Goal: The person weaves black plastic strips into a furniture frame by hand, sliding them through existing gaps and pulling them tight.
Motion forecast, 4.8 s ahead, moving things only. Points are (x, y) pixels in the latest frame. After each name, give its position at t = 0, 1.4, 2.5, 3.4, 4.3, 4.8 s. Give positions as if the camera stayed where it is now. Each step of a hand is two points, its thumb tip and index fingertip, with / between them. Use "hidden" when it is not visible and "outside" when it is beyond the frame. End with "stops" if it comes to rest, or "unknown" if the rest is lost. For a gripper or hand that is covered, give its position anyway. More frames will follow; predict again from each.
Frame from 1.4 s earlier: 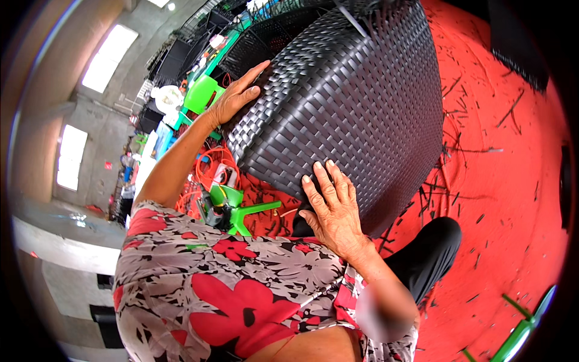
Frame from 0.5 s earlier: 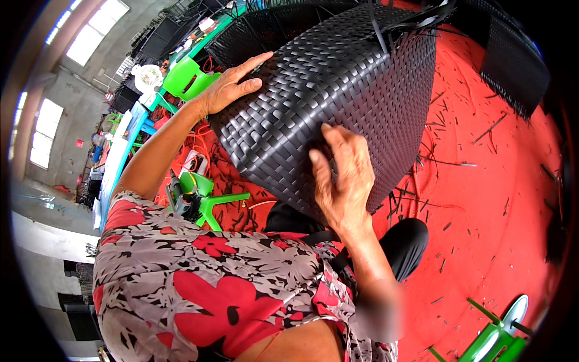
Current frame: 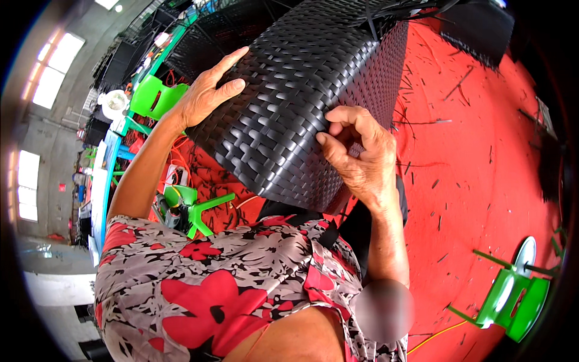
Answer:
black woven furniture frame: (303, 98) (340, 100) (343, 104) (346, 99) (334, 107) (334, 107)
black plastic weaving strip: hidden (369, 143) (386, 160) hidden (411, 208) (409, 224)
left hand: (244, 83)/(245, 49) (343, 139)/(359, 134) (357, 142)/(373, 139) (314, 206)/(321, 129) (329, 259)/(343, 252) (316, 255)/(331, 250)
right hand: (322, 141)/(330, 117) (379, 154)/(381, 135) (405, 184)/(413, 174) (388, 176)/(392, 150) (396, 276)/(401, 268) (340, 266)/(345, 251)

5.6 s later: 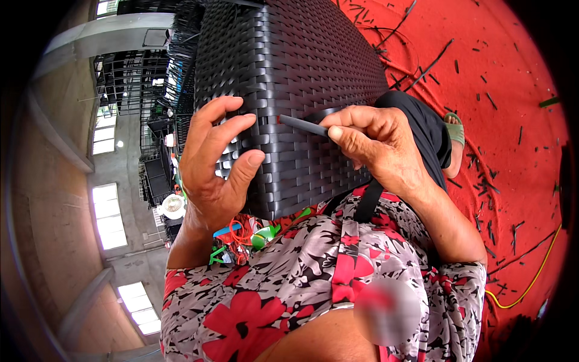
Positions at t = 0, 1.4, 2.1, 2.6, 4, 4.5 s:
black woven furniture frame: (280, 98) (278, 103) (275, 99) (252, 106) (261, 105) (258, 105)
black plastic weaving strip: (312, 128) (293, 122) (287, 124) (233, 116) hidden hidden
left hand: (263, 151)/(248, 118) (256, 143)/(250, 120) (259, 140)/(254, 118) (168, 102)/(173, 100) (287, 138)/(287, 117) (287, 120)/(289, 113)
right hand: (333, 132)/(325, 141) (306, 117)/(301, 126) (300, 126)/(310, 132) (302, 91)/(304, 70) (305, 107)/(304, 111) (315, 105)/(312, 99)

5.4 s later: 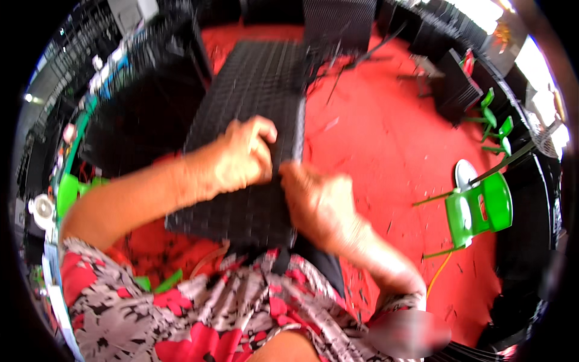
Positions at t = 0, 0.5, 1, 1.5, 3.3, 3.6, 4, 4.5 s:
black woven furniture frame: (249, 122) (249, 122) (250, 149) (283, 101) (244, 153) (242, 149) (240, 146) (272, 131)
black plastic weaving strip: hidden (268, 146) (262, 161) hidden (233, 157) (226, 165) (216, 171) (224, 170)
left hand: (267, 178)/(262, 177) (264, 149)/(259, 153) (233, 177)/(227, 171) (254, 161)/(262, 118) (196, 162)/(202, 157) (199, 167)/(203, 161) (203, 179)/(203, 166) (203, 187)/(208, 175)
right hand: (295, 188)/(293, 180) (270, 146)/(259, 141) (269, 165)/(264, 154) (240, 159)/(233, 146) (246, 163)/(247, 155) (246, 166)/(248, 168) (227, 175)/(235, 173) (230, 189)/(239, 180)

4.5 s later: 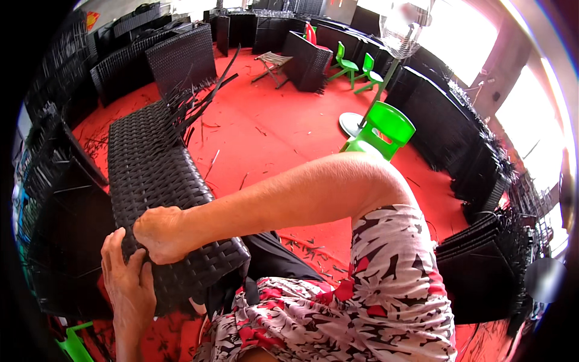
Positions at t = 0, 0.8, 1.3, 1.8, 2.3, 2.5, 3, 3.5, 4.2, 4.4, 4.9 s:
black woven furniture frame: (163, 190) (170, 210) (173, 206) (178, 210) (176, 210) (178, 210) (176, 210) (169, 210) (169, 206) (186, 205) (186, 205)
black plastic weaving strip: (146, 242) (153, 233) (160, 230) (158, 232) (160, 230) (167, 229) (145, 235) (128, 240) (141, 234) (147, 229) (159, 218)
left hand: (141, 267)/(139, 255) (180, 242)/(185, 236) (188, 216)/(193, 210) (188, 214)/(193, 207) (185, 213)/(189, 205) (189, 215)/(192, 207) (190, 213)/(194, 206) (196, 215)/(199, 206) (211, 227)/(215, 217) (220, 253)/(224, 245) (137, 258)/(128, 259)
right hand: (160, 255)/(162, 245) (151, 231)/(157, 231) (159, 231)/(164, 229) (159, 232)/(163, 232) (168, 227)/(170, 223) (175, 226)/(171, 221) (151, 227)/(141, 226) (119, 235)/(122, 232) (136, 230)/(141, 228) (141, 225)/(147, 223) (163, 213)/(162, 213)

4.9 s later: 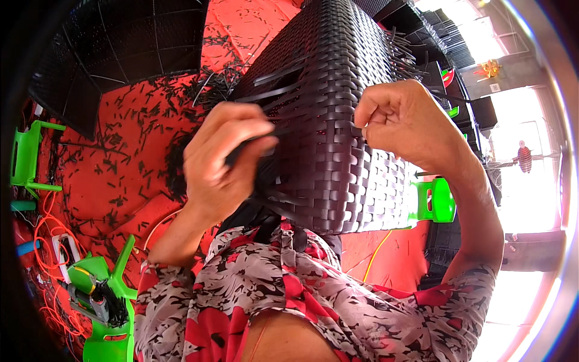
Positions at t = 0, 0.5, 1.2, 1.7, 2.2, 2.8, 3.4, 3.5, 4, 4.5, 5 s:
black plastic weaving strip: (356, 131) (330, 144) (328, 138) (310, 140) (312, 134) (317, 142) (322, 122) (323, 121) (334, 129) (339, 132) (346, 123)
left hand: (269, 134)/(265, 126) (311, 126)/(307, 120) (319, 119)/(317, 117) (320, 124)/(318, 121) (318, 124)/(311, 118) (326, 125)/(318, 126) (325, 117)/(320, 120) (318, 125)/(312, 126) (331, 132)/(327, 129) (332, 131)/(327, 131) (354, 132)/(331, 125)
right hand: (371, 137)/(368, 133) (346, 126)/(359, 130) (379, 140)/(381, 144) (370, 144)/(372, 148) (364, 138)/(360, 135) (362, 140)/(361, 140) (361, 135)/(350, 104) (368, 138)/(359, 98) (362, 140)/(365, 131) (368, 144)/(372, 135) (381, 156)/(392, 125)

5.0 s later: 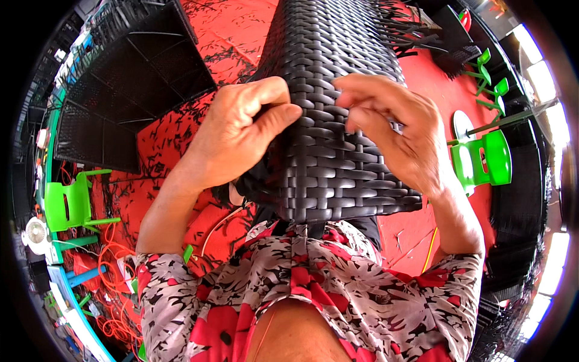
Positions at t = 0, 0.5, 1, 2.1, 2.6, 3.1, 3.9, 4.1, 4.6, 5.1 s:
black woven furniture frame: (326, 109) (341, 118) (349, 119) (345, 118) (341, 107) (346, 110) (333, 113) (338, 116) stops
black plastic weaving strip: (293, 105) (214, 108) (181, 94) (379, 86) (437, 77) (420, 127) (399, 129) (396, 131) stops
left hand: (303, 110)/(280, 112) (97, 130)/(151, 108) (161, 105)/(220, 126) (354, 79)/(363, 61) (355, 153)/(358, 156) (370, 161)/(371, 161) (368, 150)/(370, 143) (374, 140)/(385, 155) (377, 141)/(392, 127) (381, 143)/(395, 130)
right hand: (343, 127)/(345, 86) (370, 191)/(417, 119) (411, 177)/(428, 151) (385, 91)/(369, 90) (451, 86)/(440, 82) (443, 136)/(429, 118) (423, 135)/(412, 127) (424, 132)/(409, 124) (419, 137)/(406, 124) (417, 140)/(401, 127)

